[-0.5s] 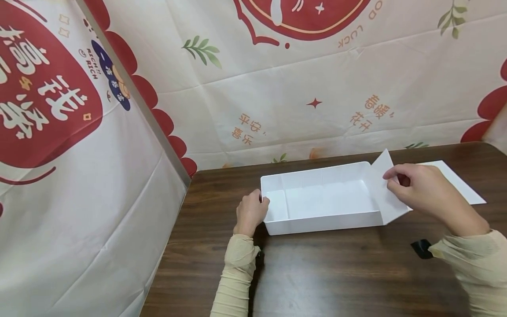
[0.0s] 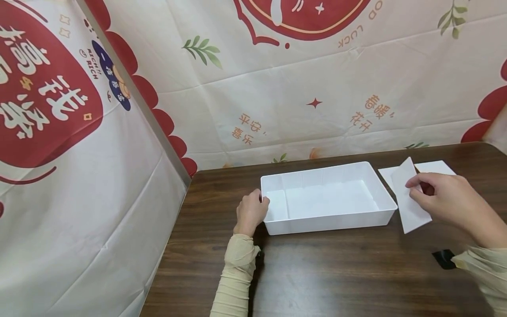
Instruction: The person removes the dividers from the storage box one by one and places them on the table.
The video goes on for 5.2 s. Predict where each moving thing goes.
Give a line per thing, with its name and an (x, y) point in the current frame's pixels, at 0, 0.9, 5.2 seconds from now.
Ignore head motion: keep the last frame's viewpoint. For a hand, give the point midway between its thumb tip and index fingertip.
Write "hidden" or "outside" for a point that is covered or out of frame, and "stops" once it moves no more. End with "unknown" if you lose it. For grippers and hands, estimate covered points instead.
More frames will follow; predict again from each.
white plastic divider: (410, 195) (436, 222) hidden
right hand: (417, 190) (434, 215) unknown

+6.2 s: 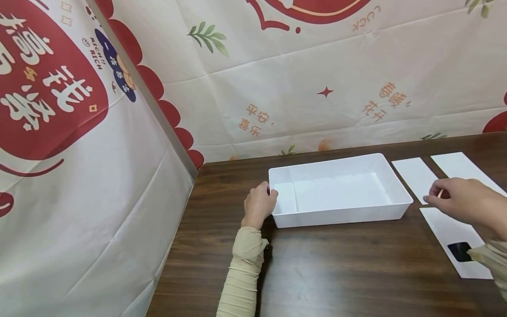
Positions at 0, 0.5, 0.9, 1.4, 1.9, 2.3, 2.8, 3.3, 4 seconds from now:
right hand: (438, 200) (380, 183) (343, 178) (319, 175) (306, 176) (300, 180) (294, 189) stops

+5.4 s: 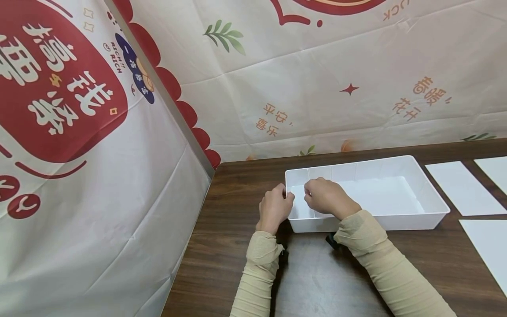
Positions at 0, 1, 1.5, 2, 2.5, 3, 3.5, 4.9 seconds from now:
right hand: (318, 198) (318, 195) (318, 194) (316, 191) (316, 189) (315, 187) (313, 185) (314, 181)

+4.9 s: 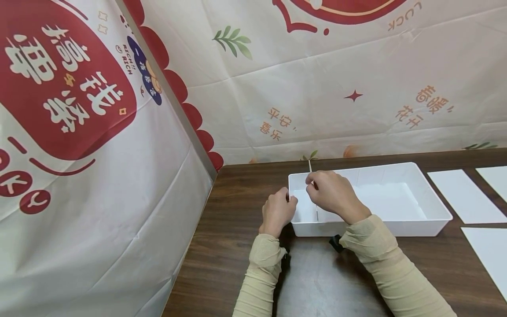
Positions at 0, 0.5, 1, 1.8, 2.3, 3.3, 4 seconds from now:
white plastic divider: (314, 189) (315, 189) (317, 188) (331, 184) (343, 185) (388, 188) (457, 192)
right hand: (318, 185) (319, 183) (323, 179) (339, 173) (351, 174) (401, 179) (466, 182)

